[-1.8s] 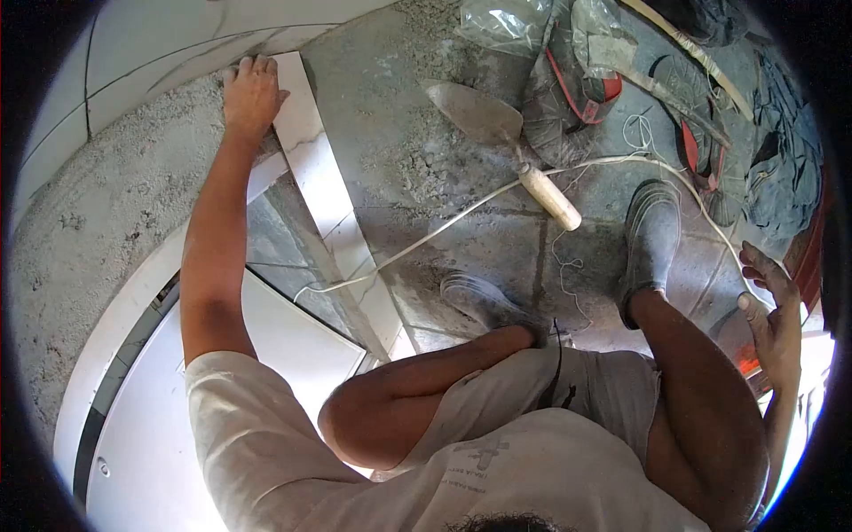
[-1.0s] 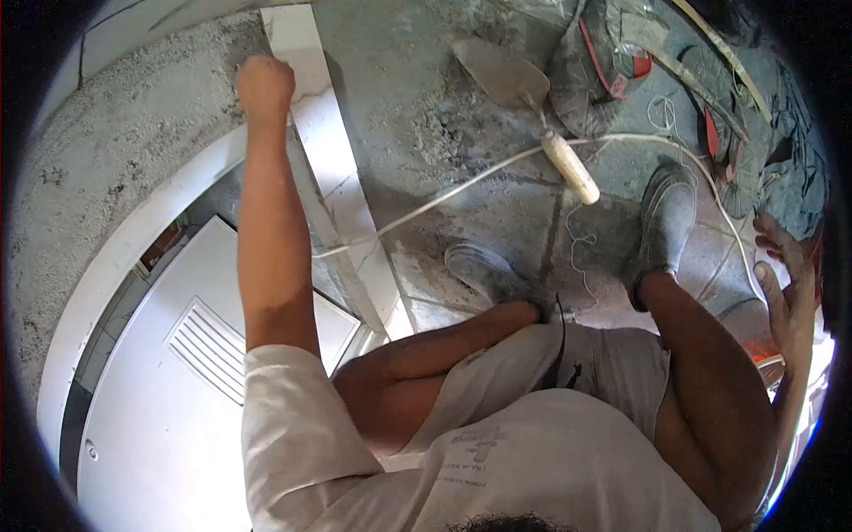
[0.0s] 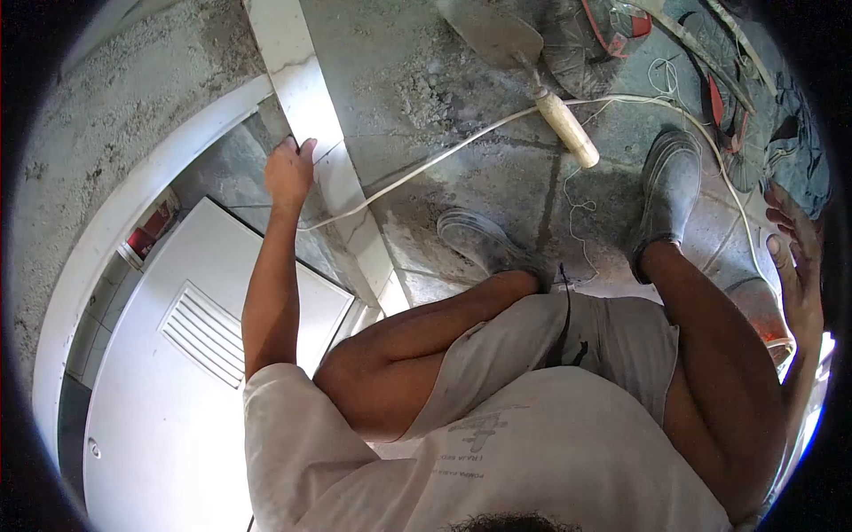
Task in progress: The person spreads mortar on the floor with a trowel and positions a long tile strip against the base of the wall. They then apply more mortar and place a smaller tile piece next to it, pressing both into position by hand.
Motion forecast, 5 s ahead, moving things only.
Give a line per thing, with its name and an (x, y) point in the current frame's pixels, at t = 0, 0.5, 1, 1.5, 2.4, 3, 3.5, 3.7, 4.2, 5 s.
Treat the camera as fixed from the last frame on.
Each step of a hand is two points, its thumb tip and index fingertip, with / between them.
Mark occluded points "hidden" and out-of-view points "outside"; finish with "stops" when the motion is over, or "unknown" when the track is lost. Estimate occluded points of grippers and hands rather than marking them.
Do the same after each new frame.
long white marble-patterned tile strip: (333, 162) (337, 164) (338, 155) (345, 124) (351, 137) (351, 137) (373, 139) (381, 136) (387, 150) (372, 161)
left hand: (315, 142)/(297, 152) (313, 142)/(295, 157) (309, 143)/(298, 155) (300, 145)/(272, 152) (448, 225)/(427, 210) (349, 182)/(366, 144) (305, 163)/(325, 126) (314, 176)/(320, 137) (305, 186)/(330, 133) (297, 176)/(312, 137)
right hand: (772, 244)/(775, 193) (765, 234)/(770, 172) (771, 229)/(772, 165) (747, 175)/(736, 106) (742, 186)/(754, 179) outside (251, 12)/outside (242, 10)/outside (243, 18)/(257, 13) (234, 12)/(253, 11)

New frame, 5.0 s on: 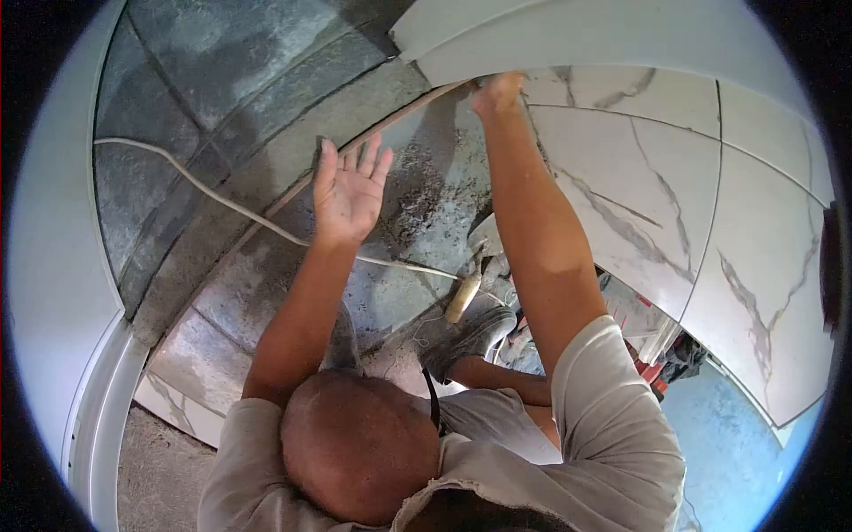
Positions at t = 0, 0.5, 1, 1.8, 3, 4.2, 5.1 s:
long white marble-patterned tile strip: (300, 186) (303, 182) (307, 175) (310, 169) (310, 168) (305, 161) (298, 164)
left hand: (321, 145)/(355, 131) (332, 147)/(354, 130) (339, 149)/(355, 134) (347, 152)/(357, 140) (343, 148)/(356, 137) stops
right hand: (527, 49)/(493, 36) (533, 54)/(499, 45) (531, 51)/(500, 36) (532, 56)/(501, 41) (532, 55)/(500, 42) (488, 139)/(479, 127) (461, 105)/(475, 88)

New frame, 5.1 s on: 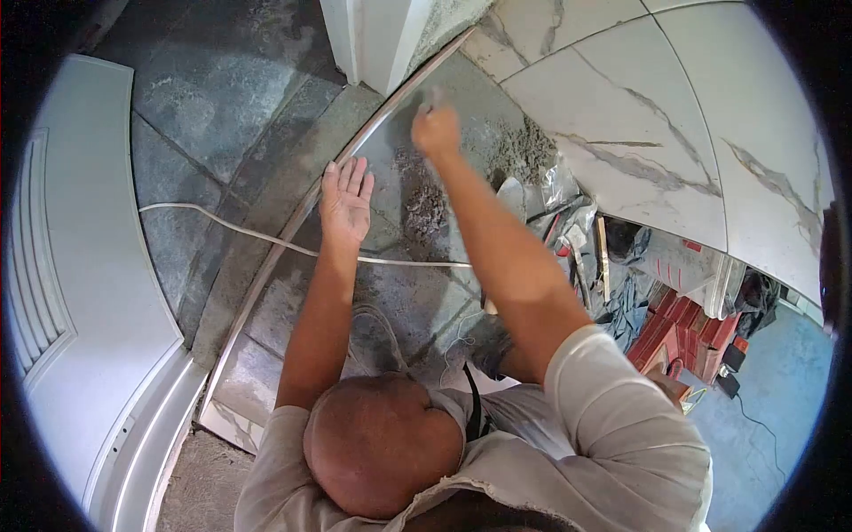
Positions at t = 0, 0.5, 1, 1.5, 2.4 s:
long white marble-patterned tile strip: (313, 197) (318, 188) (313, 195) (314, 194) (332, 171)
right hand: (421, 103)/(432, 85) (423, 104)/(431, 105) (479, 39)/(465, 53) (471, 29)/(457, 49) (454, 68)/(451, 75)

